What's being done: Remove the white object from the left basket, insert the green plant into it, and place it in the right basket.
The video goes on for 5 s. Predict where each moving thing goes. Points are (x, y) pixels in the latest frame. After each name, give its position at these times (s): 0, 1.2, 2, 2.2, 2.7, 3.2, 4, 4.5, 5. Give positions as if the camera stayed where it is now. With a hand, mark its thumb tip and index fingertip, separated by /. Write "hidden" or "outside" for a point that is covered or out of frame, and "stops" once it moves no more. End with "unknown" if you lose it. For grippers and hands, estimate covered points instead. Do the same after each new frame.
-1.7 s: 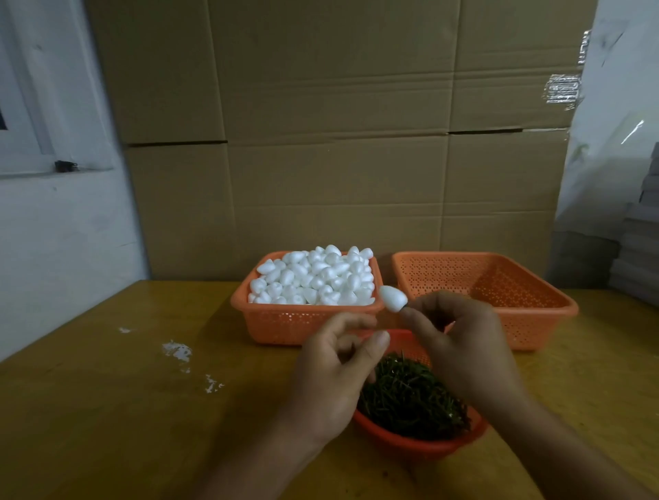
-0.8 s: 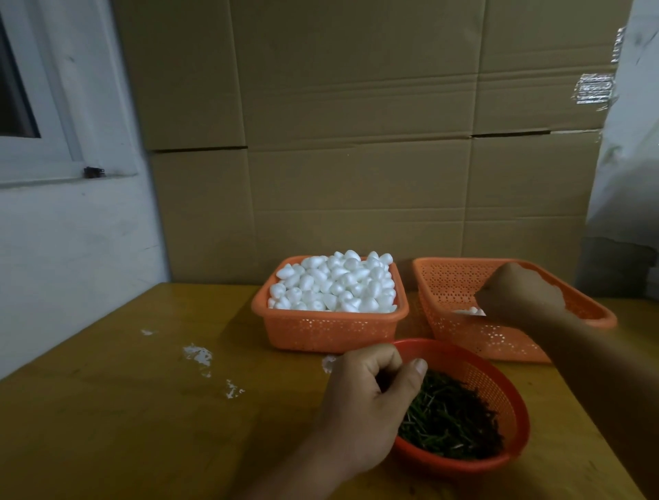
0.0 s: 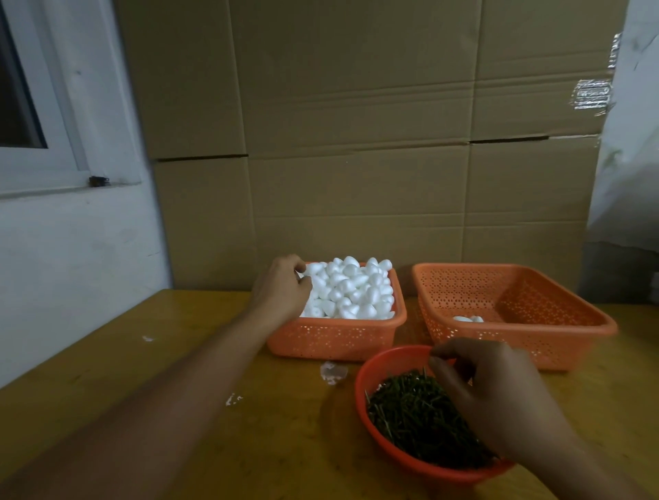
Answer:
white foam bud: hidden (345, 281) (400, 345) (397, 340) (390, 346) (384, 345) (387, 351) (398, 352) (398, 348)
short green stem: hidden hidden hidden hidden hidden (416, 344) (401, 351) (413, 356) hidden
left hand: (302, 276)/(303, 269) (346, 287)/(349, 279) (409, 361)/(407, 336) (405, 345)/(409, 341) (386, 338)/(403, 324) (384, 326)/(397, 346) (389, 329)/(392, 347) (397, 338)/(408, 352) (400, 341)/(412, 354)
right hand: (427, 359)/(421, 352) (419, 395)/(417, 384) (424, 421)/(433, 420) (427, 420)/(435, 422) (422, 408)/(433, 415) (432, 343)/(432, 351) (410, 361)/(412, 358) (410, 367)/(408, 364) (409, 364)/(408, 372)

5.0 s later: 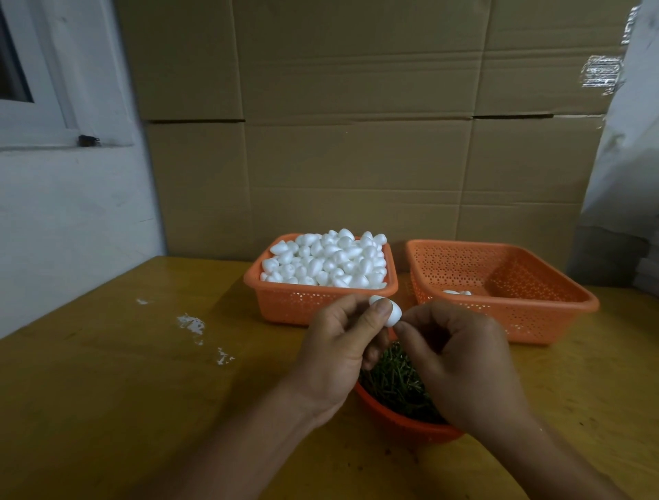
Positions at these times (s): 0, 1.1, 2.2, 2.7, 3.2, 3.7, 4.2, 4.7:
white foam bud: (387, 311) (452, 277) hidden hidden hidden hidden hidden hidden
white foam bud: hidden hidden hidden hidden hidden (345, 251) (396, 316) (398, 320)
left hand: (390, 304)/(400, 317) (399, 327)/(382, 345) (394, 325)/(385, 335) (315, 250)/(308, 255) (322, 270)/(312, 257) (346, 255)/(346, 240) (401, 328)/(412, 302) (412, 326)/(414, 302)
right hand: (396, 327)/(395, 334) (444, 274)/(475, 294) (413, 349)/(403, 356) (409, 365)/(402, 371) (415, 365)/(412, 372) (414, 364)/(406, 362) (411, 371)/(404, 369) (397, 389)/(393, 380)

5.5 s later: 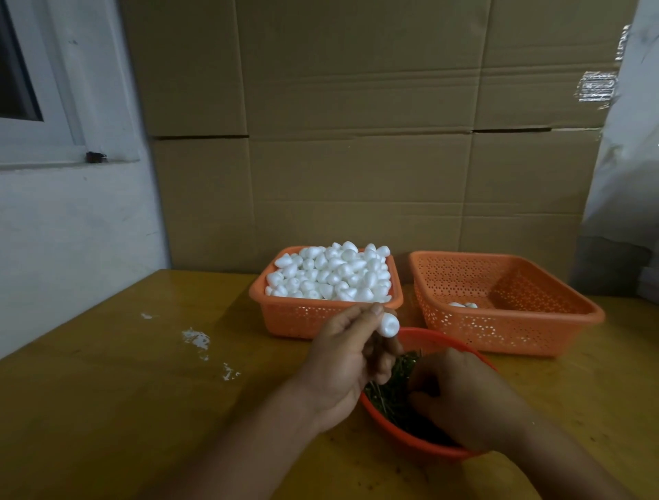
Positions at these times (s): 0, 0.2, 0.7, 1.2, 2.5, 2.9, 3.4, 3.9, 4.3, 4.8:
white foam bud: (387, 325) (383, 323) (382, 324) (384, 327) (395, 333) (393, 328) (398, 308) (399, 307) (398, 308) (442, 279)
short green stem: hidden hidden (411, 342) (401, 328) (403, 338) (403, 334) hidden hidden hidden hidden
left hand: (384, 310)/(396, 328) (380, 305)/(390, 325) (383, 304)/(391, 324) (384, 305)/(389, 333) (403, 317)/(401, 337) (404, 315)/(403, 332) (406, 313)/(416, 328) (410, 310)/(417, 330) (409, 311)/(419, 333) (411, 336)/(414, 326)
right hand: (412, 394)/(411, 395) (415, 372)/(420, 375) (414, 339)/(421, 345) (411, 339)/(413, 336) (404, 345)/(404, 352) (403, 345)/(401, 348) (398, 339)/(392, 347) (401, 336)/(396, 337) (401, 335)/(392, 340) (444, 295)/(447, 302)

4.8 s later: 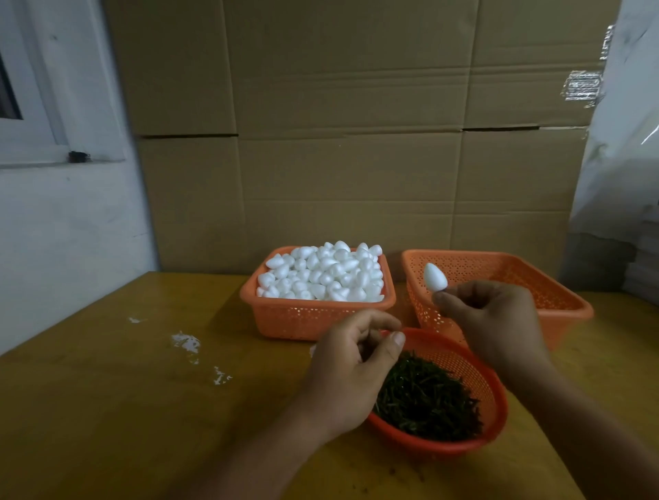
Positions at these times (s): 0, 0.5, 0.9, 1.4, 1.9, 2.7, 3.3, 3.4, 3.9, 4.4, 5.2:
white foam bud: (435, 277) (460, 274) (453, 293) hidden hidden hidden hidden hidden hidden hidden hidden
white foam bud: hidden hidden hidden hidden hidden hidden (294, 275) (300, 274) (369, 308) (388, 342) (393, 327)
left hand: (404, 335)/(407, 326) (409, 345)/(413, 349) (407, 345)/(411, 350) (408, 347)/(411, 352) (400, 341)/(380, 348) (281, 284)/(290, 281) (290, 277)/(298, 271) (297, 277)/(305, 267) (372, 313)/(384, 290) (388, 350)/(411, 344) (402, 328)/(414, 330)
right hand: (436, 293)/(440, 301) (452, 270)/(479, 298) (448, 297)/(476, 301) (459, 286)/(465, 304) (416, 358)/(413, 359) (415, 356)/(414, 359) (411, 362)/(415, 364) (410, 363)/(413, 364) (413, 365)/(414, 362) (407, 384)/(406, 376) (403, 396)/(418, 401)

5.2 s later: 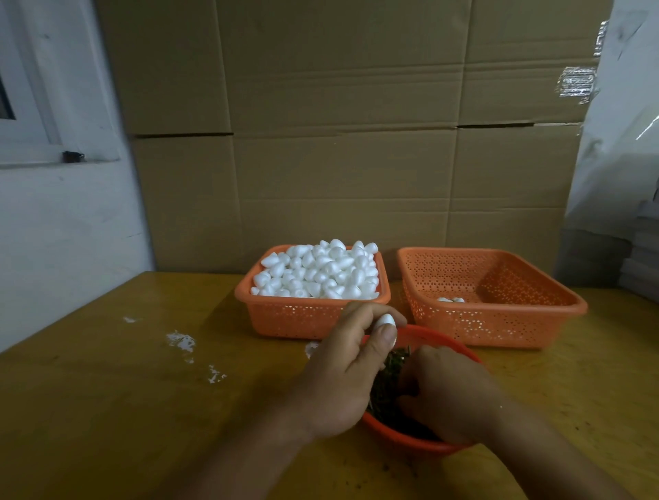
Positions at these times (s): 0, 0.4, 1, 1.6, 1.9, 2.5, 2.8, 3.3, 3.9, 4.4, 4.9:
white foam bud: (385, 324) (375, 323) (362, 320) (362, 320) (365, 323) (368, 328) (369, 330) (374, 313) (376, 314) (377, 311) (447, 255)
short green stem: hidden hidden (404, 336) (397, 321) (385, 322) (384, 328) (384, 330) hidden hidden hidden (457, 266)
left hand: (393, 324)/(407, 326) (368, 312)/(386, 313) (360, 298)/(374, 310) (361, 296)/(381, 318) (365, 297)/(384, 326) (370, 300)/(383, 327) (375, 299)/(381, 326) (391, 316)/(393, 320) (389, 320)/(395, 328) (397, 322)/(396, 307) (361, 322)/(386, 317)
right hand: (397, 393)/(412, 398) (407, 381)/(410, 388) (409, 337)/(390, 320) (406, 328)/(394, 317) (398, 336)/(396, 324) (385, 337)/(384, 330) (384, 340)/(382, 331) (387, 333)/(382, 336) (383, 335)/(379, 336) (383, 333)/(375, 338) (461, 271)/(456, 280)

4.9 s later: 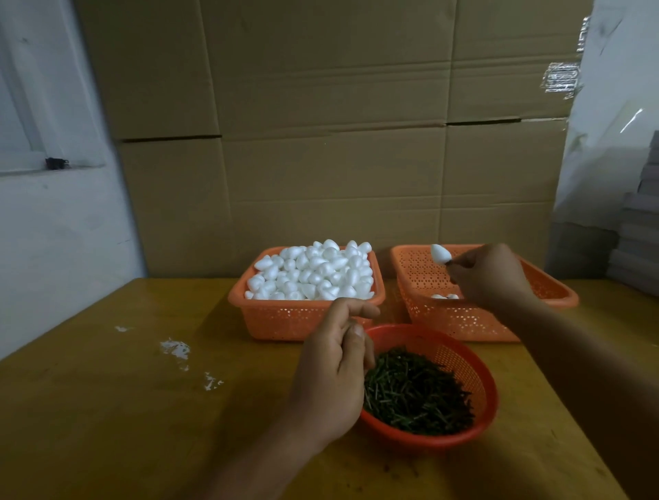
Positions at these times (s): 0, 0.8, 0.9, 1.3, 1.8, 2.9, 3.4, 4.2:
white foam bud: (441, 254) (446, 284) (449, 284) (437, 290) stops
white foam bud: hidden hidden hidden hidden hidden hidden (312, 268) (363, 334)
left hand: (356, 323)/(381, 317) (363, 330)/(389, 320) (365, 331)/(392, 323) (394, 348)/(405, 350) (374, 323)/(368, 341) (288, 289)/(299, 260) (315, 274)/(312, 268) (372, 345)/(383, 321)
right hand: (455, 268)/(449, 277) (446, 284)/(466, 285) (451, 287)/(467, 288) (457, 274)/(464, 288) (422, 324)/(409, 323) (416, 369)/(407, 371) stops

